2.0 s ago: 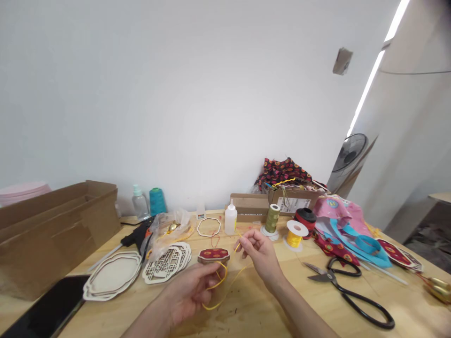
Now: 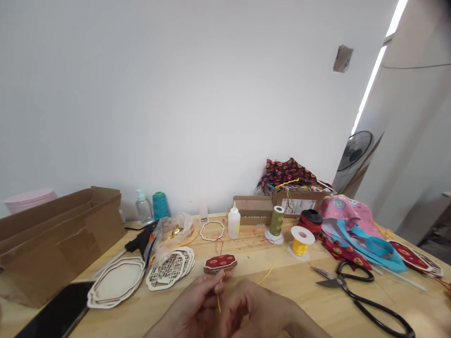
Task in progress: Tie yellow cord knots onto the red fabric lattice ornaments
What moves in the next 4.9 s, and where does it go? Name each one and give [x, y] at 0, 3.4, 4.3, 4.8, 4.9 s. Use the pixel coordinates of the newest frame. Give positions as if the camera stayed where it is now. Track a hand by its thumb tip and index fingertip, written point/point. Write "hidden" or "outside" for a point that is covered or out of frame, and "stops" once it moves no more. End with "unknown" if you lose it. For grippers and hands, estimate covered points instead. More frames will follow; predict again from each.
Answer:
red fabric lattice ornament: [221, 263] [152, 236] [103, 240] [223, 248] [247, 253]
yellow cord: [218, 300] [224, 293] [199, 298] [263, 299] [270, 295]
spool of yellow cord: [300, 243] [326, 251] [328, 246] stops
left hand: [226, 268]/[227, 276] [165, 234]/[169, 233] [132, 225]/[130, 226] [241, 249]/[246, 257] [263, 259]/[268, 271]
right hand: outside [318, 244]/[312, 230] [253, 298]/[244, 291] [383, 308]/[356, 282] [380, 303]/[355, 279]

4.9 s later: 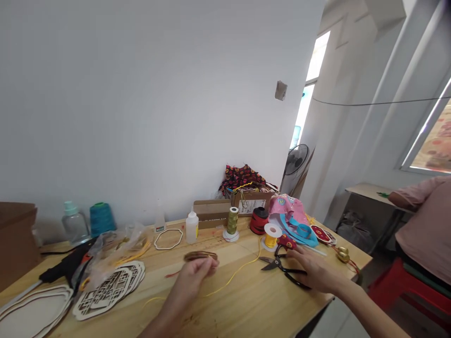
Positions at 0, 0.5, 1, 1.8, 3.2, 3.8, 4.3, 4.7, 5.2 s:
red fabric lattice ornament: [200, 256] [232, 260] [223, 258] [219, 255] [170, 260] [174, 257] [177, 275] [179, 262] [173, 258]
yellow cord: [218, 290] [170, 310] [166, 309] [161, 306] [164, 321] [179, 310] [178, 316] stops
black scissors: [283, 269] [283, 267] [292, 268] [272, 260] [264, 265] stops
left hand: [214, 259]/[219, 269] [233, 279]/[237, 292] [226, 258]/[232, 268] [221, 253]/[227, 262] [175, 266]/[181, 269] [173, 264]/[178, 270] [174, 262]/[179, 274] [174, 263]/[171, 283] [176, 267]/[178, 279]
right hand: [299, 274]/[286, 260] [297, 271]/[282, 257] [291, 265]/[285, 269] [261, 258]/[267, 268] [170, 277]/[174, 286] [191, 254]/[190, 262] [188, 251]/[184, 260] [179, 279]/[174, 288] [192, 246]/[172, 266]

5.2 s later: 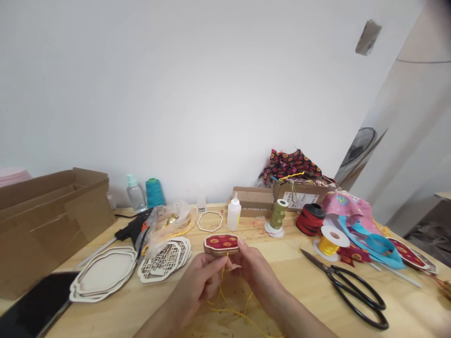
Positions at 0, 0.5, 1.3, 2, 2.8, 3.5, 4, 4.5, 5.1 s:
red fabric lattice ornament: [221, 244] [228, 236] [214, 240] [214, 242] [219, 247] [219, 243] [217, 244] [210, 240] [214, 243]
yellow cord: [229, 310] [236, 310] [239, 302] [239, 289] [241, 290] [239, 289] [239, 291] [226, 310] [225, 313]
left hand: [225, 255]/[227, 267] [225, 261]/[217, 271] [218, 244]/[220, 233] [221, 250]/[224, 244] [225, 254]/[233, 261] [223, 252]/[231, 252] [223, 252]/[227, 252] [211, 244]/[214, 245] [220, 251]/[225, 259]
right hand: [242, 236]/[220, 253] [225, 265]/[219, 259] [231, 259]/[225, 242] [227, 258]/[224, 261] [222, 262]/[224, 265] [226, 261]/[226, 268] [225, 266]/[223, 272] [245, 242]/[241, 250] [233, 249]/[226, 259]

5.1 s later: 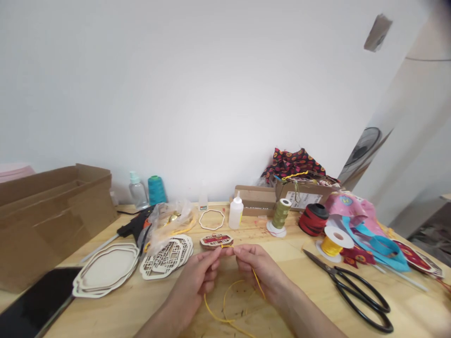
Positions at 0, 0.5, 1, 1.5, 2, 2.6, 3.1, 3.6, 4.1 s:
red fabric lattice ornament: [216, 241] [221, 240] [224, 240] [222, 240] [226, 245] [225, 245] [230, 246] [231, 247] [233, 250]
yellow cord: [228, 312] [227, 311] [220, 313] [225, 311] [228, 311] [228, 311] [204, 320] [203, 318] [226, 311]
left hand: [222, 249]/[227, 258] [221, 248]/[225, 256] [222, 249]/[219, 267] [223, 248]/[228, 247] [221, 247]/[226, 250] [220, 251]/[222, 259] [226, 257]/[226, 265] [225, 251]/[213, 272] [226, 256]/[213, 273]
right hand: [236, 248]/[228, 258] [234, 246]/[227, 253] [231, 258]/[219, 255] [237, 244]/[229, 249] [239, 241]/[229, 250] [233, 263]/[223, 259] [229, 256]/[223, 260] [233, 272]/[222, 270] [230, 287]/[219, 274]

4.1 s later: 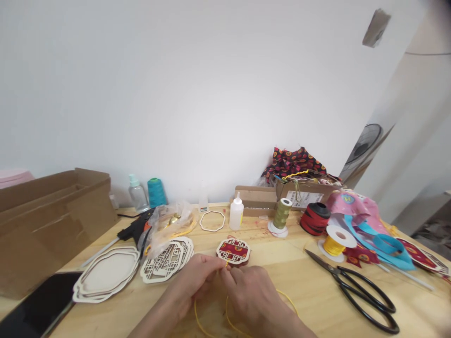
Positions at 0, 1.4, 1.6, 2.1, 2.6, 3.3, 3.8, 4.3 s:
yellow cord: [228, 314] [227, 309] [225, 306] [201, 316] [226, 308] [227, 309] [212, 312] [227, 304]
left hand: [226, 258]/[213, 276] [225, 251]/[216, 268] [224, 252]/[216, 269] [230, 257]/[223, 277] [229, 258]/[225, 276] [229, 257]/[219, 275] [230, 254]/[230, 269] [225, 252]/[226, 244]
right hand: [232, 289]/[220, 276] [232, 268]/[224, 269] [230, 258]/[227, 263] [236, 265]/[234, 270] [235, 261]/[234, 262] [232, 267]/[232, 268] [233, 260]/[232, 263] [236, 258]/[228, 261]

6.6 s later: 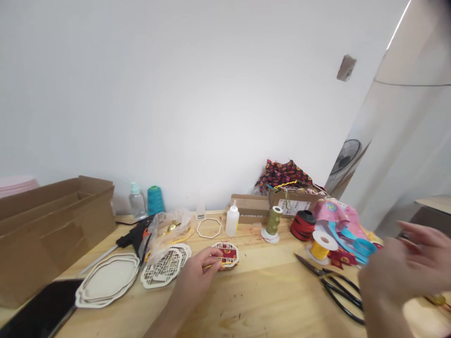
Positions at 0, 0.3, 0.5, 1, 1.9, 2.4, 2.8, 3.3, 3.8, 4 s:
yellow cord: [236, 267] [313, 280] [304, 281] [303, 280] [301, 281] stops
left hand: [221, 262]/[224, 258] [222, 262]/[225, 257] [219, 259]/[223, 254] [219, 259]/[221, 253] [225, 264]/[231, 271] [221, 263]/[225, 270] [221, 265]/[225, 276] [214, 269]/[218, 267] [216, 276]/[217, 280] [218, 267]/[216, 267]
right hand: [372, 228]/[375, 214] [223, 266]/[221, 267] [226, 260]/[224, 262] [235, 248]/[233, 251] [228, 254]/[226, 258] [228, 258]/[225, 260] [231, 255]/[228, 259] [221, 270]/[218, 273] [225, 290]/[222, 245] [228, 282]/[223, 244]

